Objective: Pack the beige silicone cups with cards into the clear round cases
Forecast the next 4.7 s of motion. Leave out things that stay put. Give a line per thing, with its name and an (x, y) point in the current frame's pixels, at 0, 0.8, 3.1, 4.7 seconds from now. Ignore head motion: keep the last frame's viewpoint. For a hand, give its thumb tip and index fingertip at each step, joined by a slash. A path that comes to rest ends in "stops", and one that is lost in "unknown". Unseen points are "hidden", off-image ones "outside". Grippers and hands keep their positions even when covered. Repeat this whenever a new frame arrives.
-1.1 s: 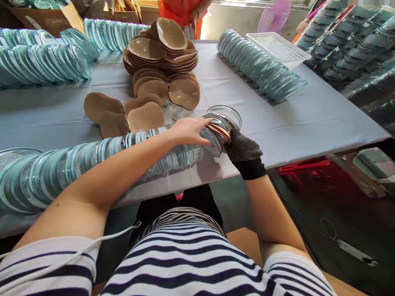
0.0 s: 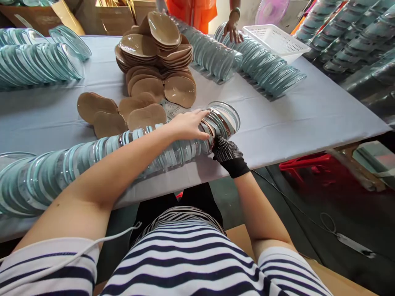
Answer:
beige silicone cup pair: (130, 121) (130, 121) (158, 157) (143, 185)
left hand: (208, 136)/(210, 114) (210, 134)/(205, 137) (130, 138)/(144, 153) (145, 152)/(152, 161)
right hand: (212, 145)/(211, 143) (205, 147)/(205, 143) (143, 102)/(138, 104) (154, 147)/(140, 144)

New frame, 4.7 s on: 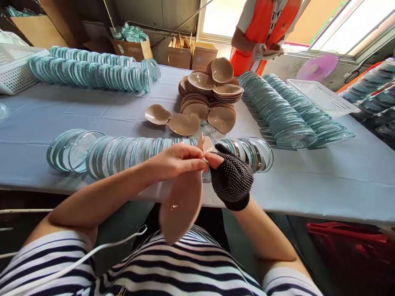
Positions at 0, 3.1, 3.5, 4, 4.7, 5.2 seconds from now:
beige silicone cup pair: (190, 187) hidden (254, 163) (254, 167) (229, 156) (235, 162)

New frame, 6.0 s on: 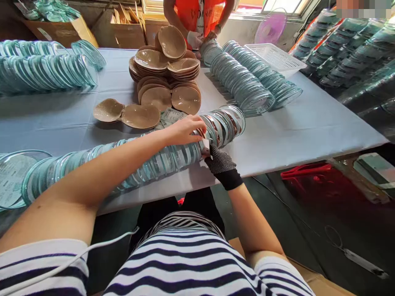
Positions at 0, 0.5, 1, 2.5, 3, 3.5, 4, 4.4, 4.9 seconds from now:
beige silicone cup pair: (126, 113) (126, 113) (126, 113) (126, 113) (114, 98) (95, 75) (149, 166) (163, 178) (160, 171)
row of clear round cases: (130, 164) (130, 164) (130, 164) (151, 152) (150, 143) (136, 141) stops
left hand: (202, 139)/(206, 133) (203, 137)/(201, 138) (202, 141)/(198, 141) (173, 169)/(186, 153) (169, 164)/(182, 147) (71, 84)/(75, 80) (140, 140)/(139, 158) (143, 155)/(143, 162) (149, 151)/(149, 158)
right hand: (206, 155)/(204, 146) (206, 148)/(205, 150) (202, 150)/(201, 152) (209, 141)/(207, 142) unknown

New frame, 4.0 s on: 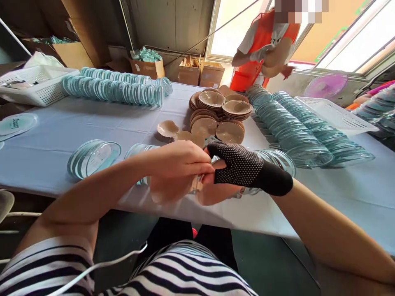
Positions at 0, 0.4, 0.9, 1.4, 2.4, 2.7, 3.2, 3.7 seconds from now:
beige silicone cup pair: (194, 186) (202, 202) (199, 193) (204, 201) (200, 208) (203, 206) (201, 189) (200, 183)
left hand: (214, 167)/(202, 180) (204, 178)/(199, 183) (204, 174)/(199, 180) (207, 174)/(207, 180) (220, 188)/(226, 188) (220, 188)/(217, 189) (212, 170)/(214, 175) unknown
right hand: (203, 177)/(199, 162) (212, 177)/(203, 176) (209, 169)/(204, 174) unknown

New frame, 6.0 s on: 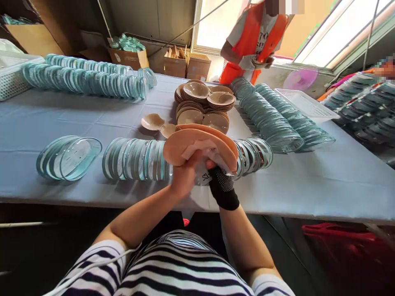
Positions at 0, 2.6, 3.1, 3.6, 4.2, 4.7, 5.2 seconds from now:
beige silicone cup pair: (200, 146) (176, 128) (192, 129) (250, 164) (240, 172) (227, 170) (231, 162)
white printed card: (204, 161) (195, 135) (201, 142) (249, 168) hidden hidden hidden
row of clear round cases: (182, 161) (182, 161) (182, 161) (182, 161) (183, 168) (177, 168) (177, 168)
left hand: (200, 148)/(194, 142) (162, 122)/(182, 120) (185, 129)/(184, 124) (216, 164)/(214, 166) (222, 157)/(222, 161) (220, 151)/(228, 147) (228, 165)/(229, 152)
right hand: (205, 161)/(207, 149) (203, 121)/(203, 123) (206, 139)/(204, 126) (262, 174)/(265, 167) (240, 191)/(250, 176) (231, 182)/(232, 165) (239, 175)/(237, 174)

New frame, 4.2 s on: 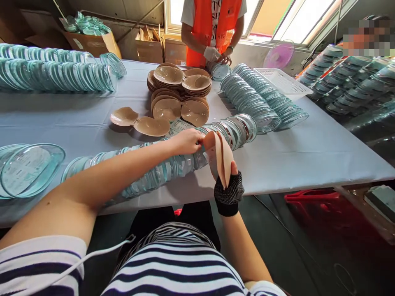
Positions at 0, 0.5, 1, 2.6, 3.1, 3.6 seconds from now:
beige silicone cup pair: (219, 158) (206, 158) (210, 150) hidden hidden hidden
row of clear round cases: (160, 163) (155, 163) (155, 163) (155, 163) (150, 162) (148, 158)
left hand: (200, 145)/(201, 150) (197, 139)/(205, 134) (206, 153)/(207, 140) unknown
right hand: (221, 177)/(230, 161) (211, 170)/(211, 152) (218, 161)/(218, 160) unknown

